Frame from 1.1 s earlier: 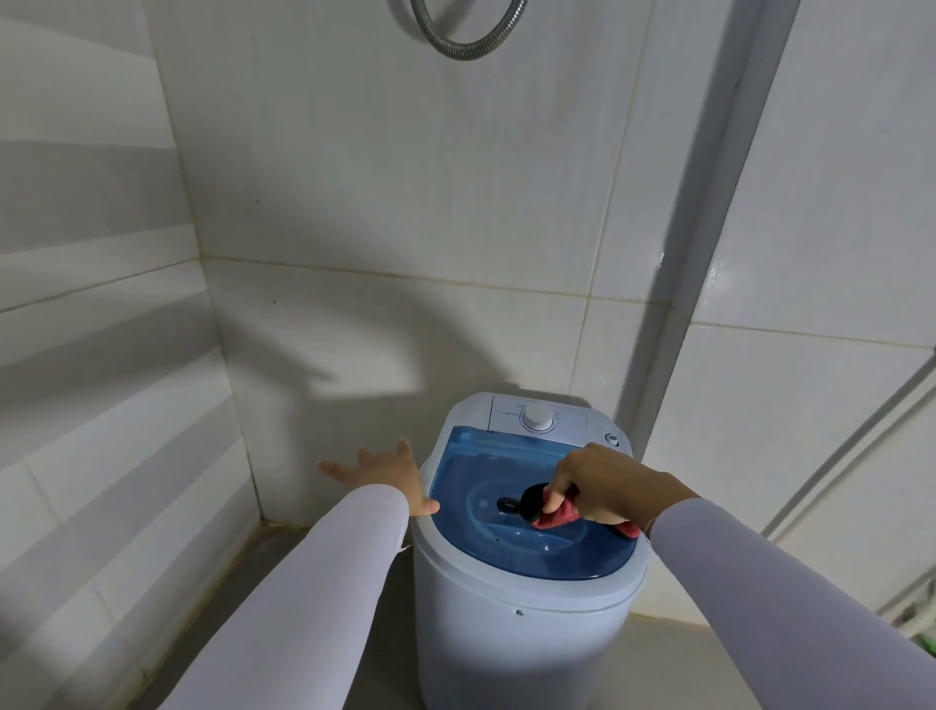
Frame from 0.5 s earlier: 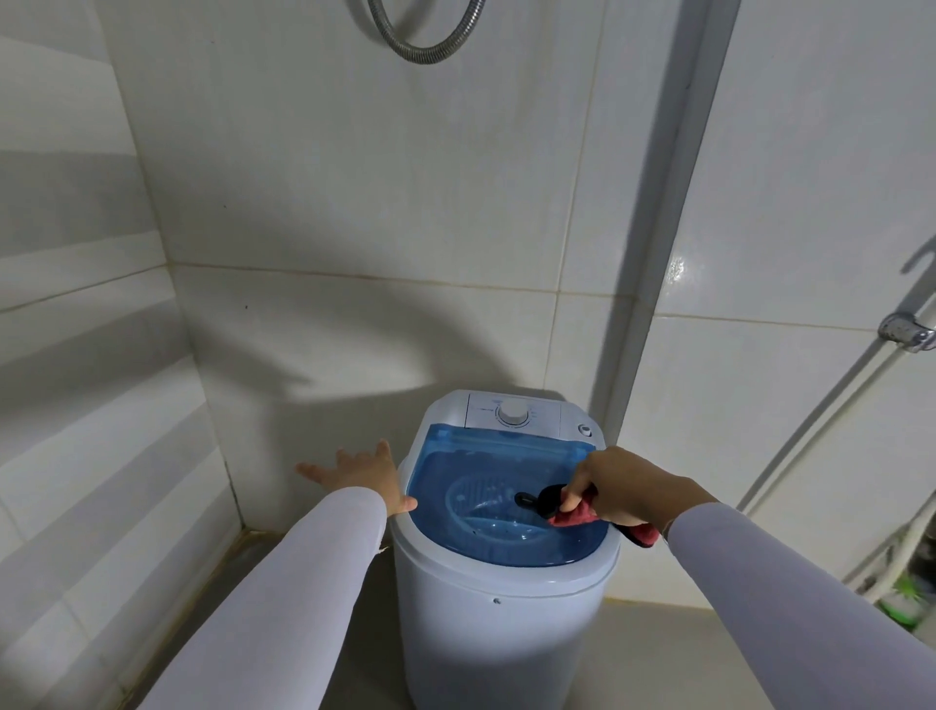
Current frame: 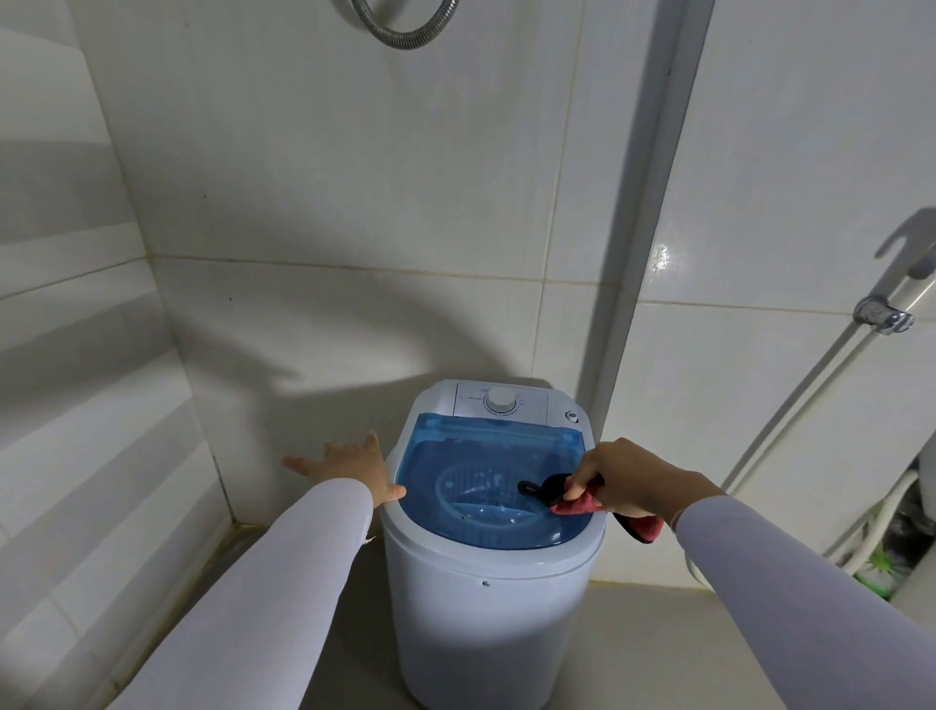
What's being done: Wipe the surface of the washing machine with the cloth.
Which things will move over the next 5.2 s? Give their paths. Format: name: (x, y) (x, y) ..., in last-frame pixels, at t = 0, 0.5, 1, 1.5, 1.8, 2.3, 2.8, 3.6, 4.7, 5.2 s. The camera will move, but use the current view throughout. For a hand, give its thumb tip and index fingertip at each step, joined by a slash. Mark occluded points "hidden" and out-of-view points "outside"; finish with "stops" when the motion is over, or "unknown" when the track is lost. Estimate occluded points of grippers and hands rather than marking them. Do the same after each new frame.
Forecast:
red cloth with black trim: (582, 499) (595, 502) (453, 490) (454, 510) (460, 517) (480, 523) (529, 535) (621, 531) (476, 497) (506, 500)
left hand: (405, 484)/(368, 427) (405, 482)/(359, 434) (398, 489)/(358, 426) (399, 490)/(359, 428) (398, 487)/(358, 428) (398, 487)/(357, 432) (398, 488)/(355, 434) (398, 487)/(352, 435) (420, 495)/(391, 438) (421, 499)/(395, 443)
right hand: (570, 501)/(559, 494) (578, 507)/(573, 497) (459, 479)/(426, 475) (469, 499)/(426, 499) (476, 502)/(435, 506) (486, 513)/(456, 522) (530, 522)/(501, 535) (624, 520)/(611, 505) (470, 487)/(452, 470) (500, 494)/(494, 491)

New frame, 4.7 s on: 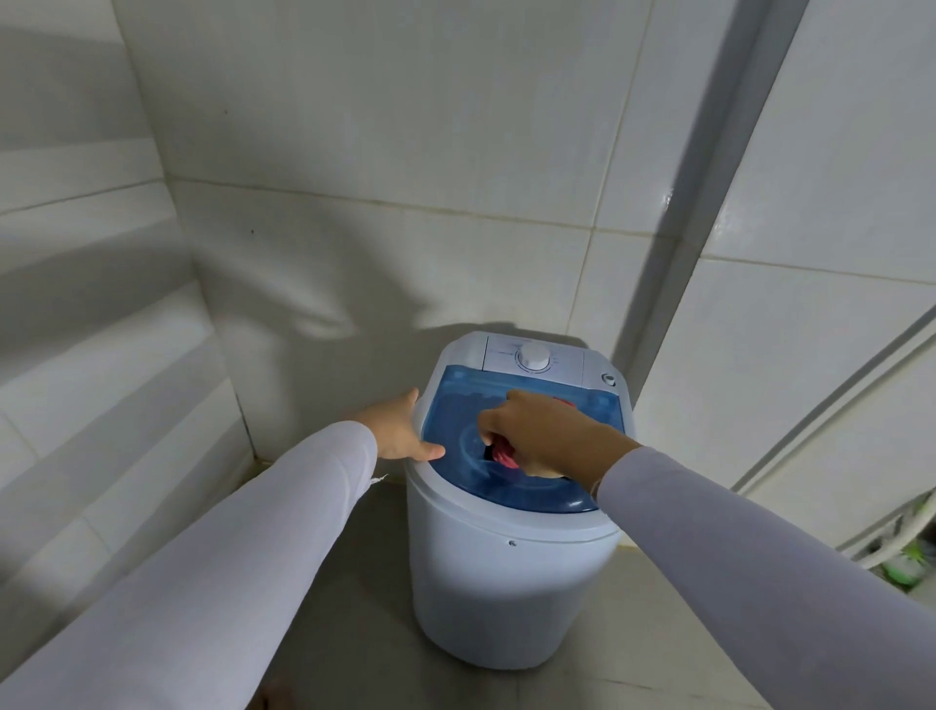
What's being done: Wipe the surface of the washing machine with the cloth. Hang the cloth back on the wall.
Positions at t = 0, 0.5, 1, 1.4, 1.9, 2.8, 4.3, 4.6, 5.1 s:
red cloth with black trim: (506, 455) (537, 461) (511, 454) (559, 464) (532, 461) (553, 444) (433, 298) (355, 227) outside
left hand: (447, 449)/(418, 388) (448, 453)/(422, 393) (445, 453)/(428, 389) (447, 457)/(425, 389) (448, 456)/(427, 389) (444, 443)/(423, 395) (395, 215)/(399, 233) (294, 158)/(298, 175) outside
right hand: (501, 445)/(483, 426) (532, 455)/(524, 450) (510, 443)/(498, 441) (552, 455)/(533, 458) (516, 440)/(497, 446) (580, 408)/(572, 400) (459, 266)/(461, 254) (353, 181)/(359, 176) outside

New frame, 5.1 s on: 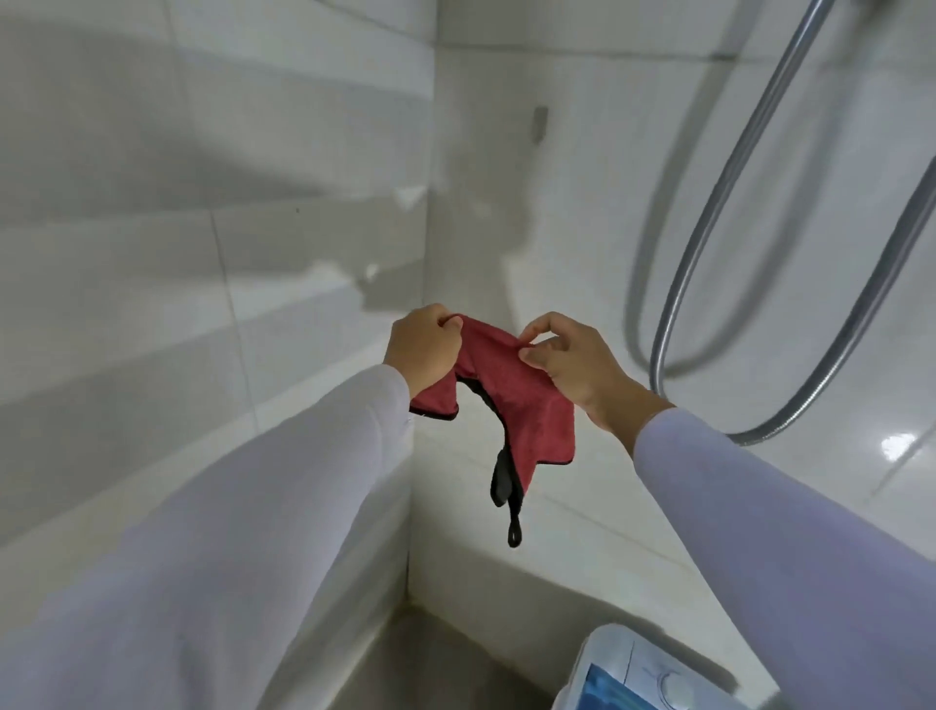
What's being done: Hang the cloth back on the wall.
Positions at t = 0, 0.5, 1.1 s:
red cloth with black trim: (512, 395) (550, 169) (526, 230)
left hand: (452, 316)/(453, 341) (465, 90)/(506, 102) (489, 187)/(518, 178)
right hand: (521, 354)/(518, 346) (587, 89)/(555, 97) (550, 146)/(531, 147)

